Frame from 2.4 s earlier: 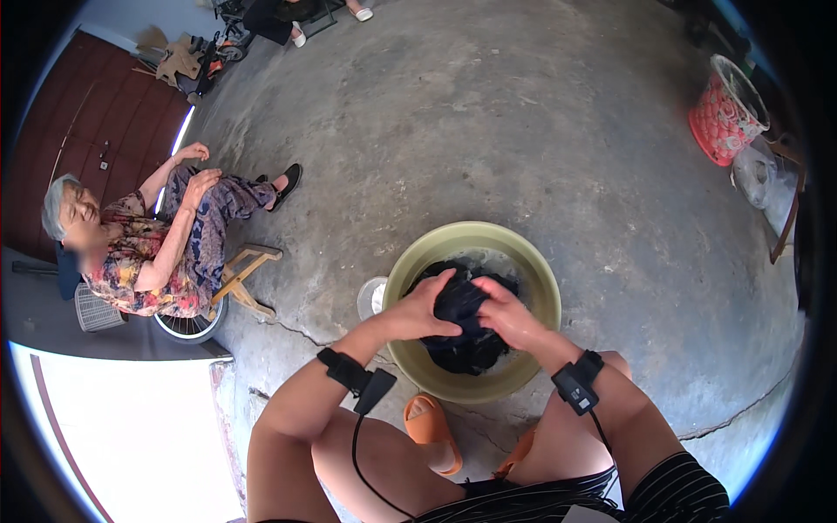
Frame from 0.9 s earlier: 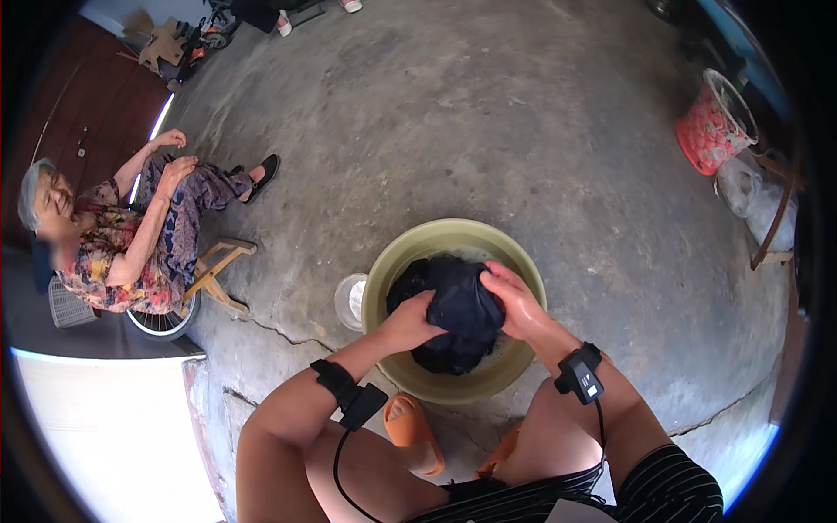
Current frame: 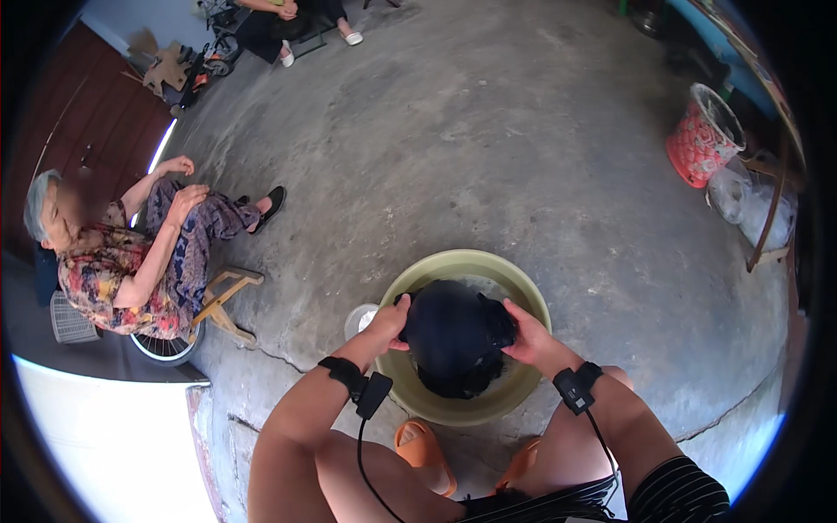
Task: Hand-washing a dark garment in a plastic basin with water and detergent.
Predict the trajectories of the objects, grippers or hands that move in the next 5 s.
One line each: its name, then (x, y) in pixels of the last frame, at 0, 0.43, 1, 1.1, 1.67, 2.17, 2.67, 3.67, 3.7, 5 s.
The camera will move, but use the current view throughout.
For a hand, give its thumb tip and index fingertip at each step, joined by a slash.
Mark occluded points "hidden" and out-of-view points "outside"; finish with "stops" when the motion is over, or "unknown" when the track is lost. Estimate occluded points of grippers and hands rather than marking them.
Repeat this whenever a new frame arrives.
left hand: (407, 293)/(413, 313) (481, 313)/(462, 288) (486, 319)/(481, 303) (514, 333)/(511, 309) (477, 289)/(460, 284) (476, 312)/(467, 289) (510, 326)/(502, 309) (480, 313)/(473, 299) (481, 315)/(477, 302) (474, 314)/(456, 293)
right hand: (505, 302)/(492, 308) (486, 314)/(504, 303) (510, 300)/(489, 302) (522, 298)/(502, 295) (512, 299)/(502, 301) (509, 309)/(493, 316) (492, 321)/(479, 321) (511, 302)/(489, 307) (514, 300)/(490, 306) (486, 305)/(496, 307)

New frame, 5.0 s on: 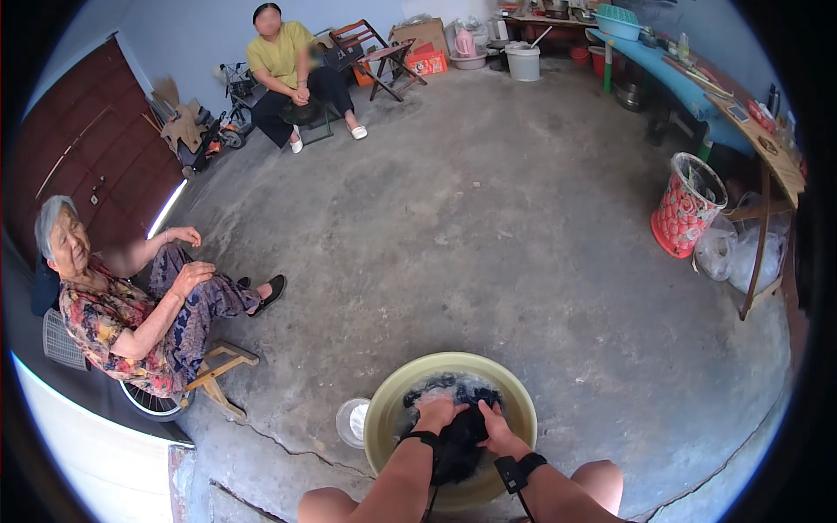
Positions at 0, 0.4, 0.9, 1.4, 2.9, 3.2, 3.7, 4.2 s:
dark garment: (459, 431) (446, 423) (442, 423) (452, 422) (458, 423) (450, 421) (449, 426) (466, 406)
left hand: (469, 410)/(452, 390) (488, 436)/(491, 413) (478, 410)/(464, 417) (472, 424)/(448, 398) (449, 414)/(446, 392) (490, 444)/(498, 421) (466, 390)/(461, 394) (468, 413)/(468, 403)
right hand: (480, 401)/(491, 402) (500, 388)/(476, 394) (481, 401)/(464, 404) (480, 403)/(501, 401) (492, 400)/(490, 408) (492, 387)/(468, 397) (485, 398)/(475, 402) (518, 383)/(515, 375)

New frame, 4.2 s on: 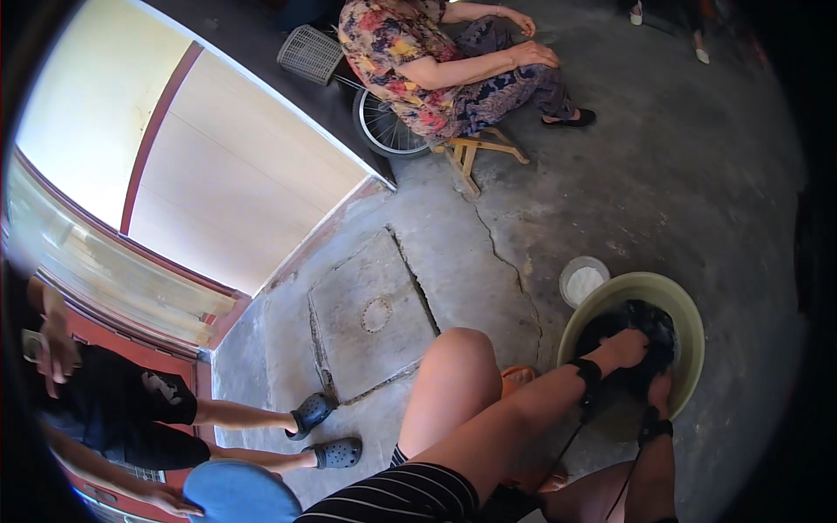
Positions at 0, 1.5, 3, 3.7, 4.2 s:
dark garment: (630, 345) (624, 375) (638, 334) (612, 348) (610, 350)
stool with round blue seat: (242, 496) (382, 492) hidden hidden hidden
left hand: (643, 353)/(647, 346) (411, 459)/(392, 463) (537, 257)/(536, 260) (443, 396)/(437, 398) (461, 417)/(456, 423)
right hand: (660, 371)/(664, 363) (654, 401)/(657, 390) (647, 354)/(657, 348) (612, 382)/(625, 373) (616, 364)/(619, 352)

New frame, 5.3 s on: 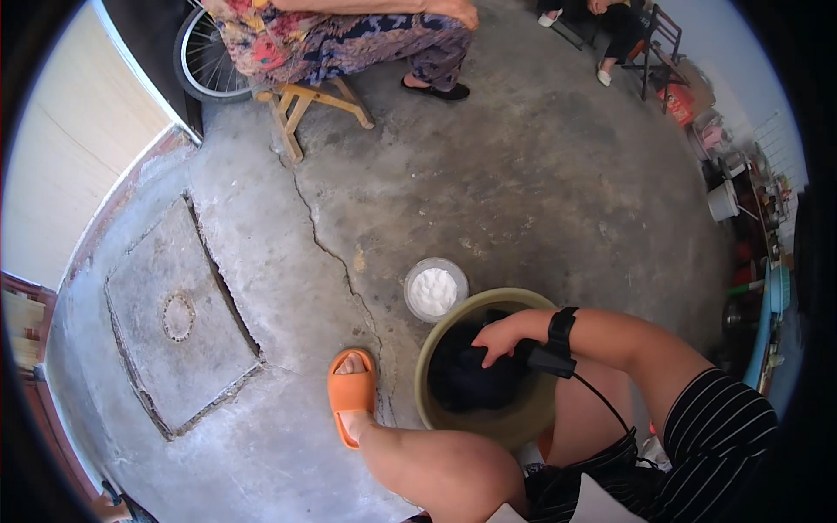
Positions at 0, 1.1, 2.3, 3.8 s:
dark garment: (476, 366) (488, 383) (497, 358) (507, 345)
left hand: (515, 493)/(509, 498) (464, 346)/(456, 328) (506, 337)/(499, 324) (514, 358)/(511, 350)
right hand: (485, 368)/(474, 351) (475, 381)/(465, 361) (509, 318)/(489, 323) (505, 350)/(496, 350)

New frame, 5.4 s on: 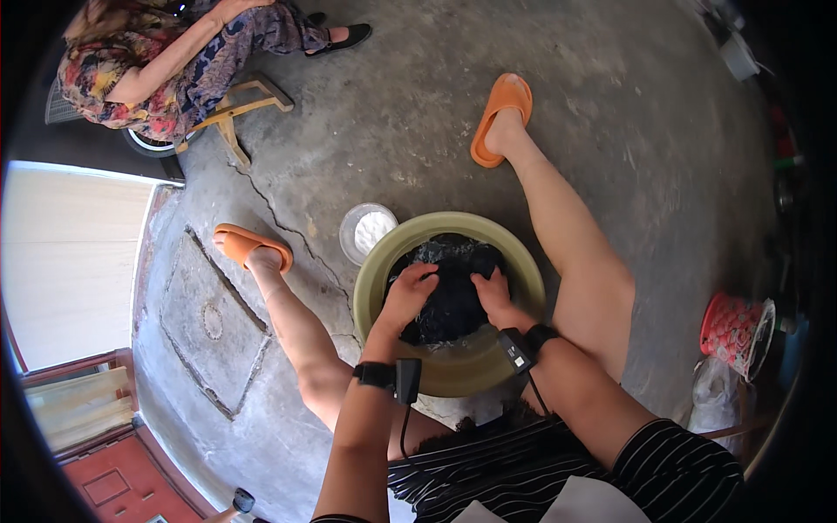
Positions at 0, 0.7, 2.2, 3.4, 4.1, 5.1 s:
dark garment: (449, 293) (443, 290) (407, 268) (396, 288) (414, 275) (418, 270)
olive green plastic basin: (450, 303) (449, 300) (412, 282) stops
left hand: (432, 274)/(431, 270) (378, 261)/(365, 258) (379, 287)/(373, 252) (427, 316)/(433, 301) (335, 259)/(326, 242) (409, 286)/(391, 258)
right hand: (473, 275)/(483, 266) (470, 274)/(485, 263) (426, 251)/(420, 239) (430, 317)/(415, 288) (446, 294)/(453, 278) (458, 266)/(455, 261)

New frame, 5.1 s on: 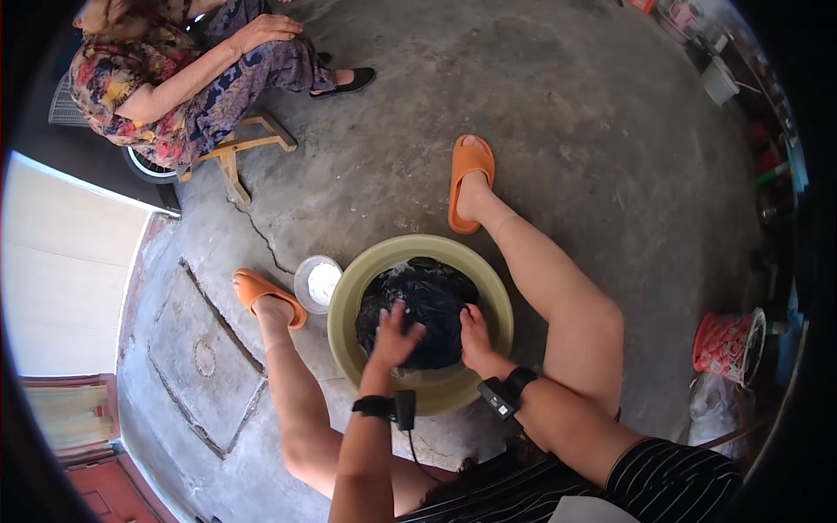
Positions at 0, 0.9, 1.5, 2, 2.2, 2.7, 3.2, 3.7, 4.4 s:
left hand: (416, 329)/(399, 302) (401, 327)/(398, 329) (418, 336)/(410, 315) (420, 324)/(413, 323) (400, 335)/(387, 327) (415, 344)/(419, 324) (407, 327)/(403, 325) (421, 344)/(409, 318) (385, 330)/(379, 336)
right hand: (463, 310)/(459, 305) (441, 341)/(436, 325) (439, 321)/(439, 327) (435, 327)/(427, 327) (447, 328)/(446, 319) (437, 321)/(430, 328) (432, 335)/(428, 333) (439, 340)/(451, 327) (423, 344)/(420, 332)

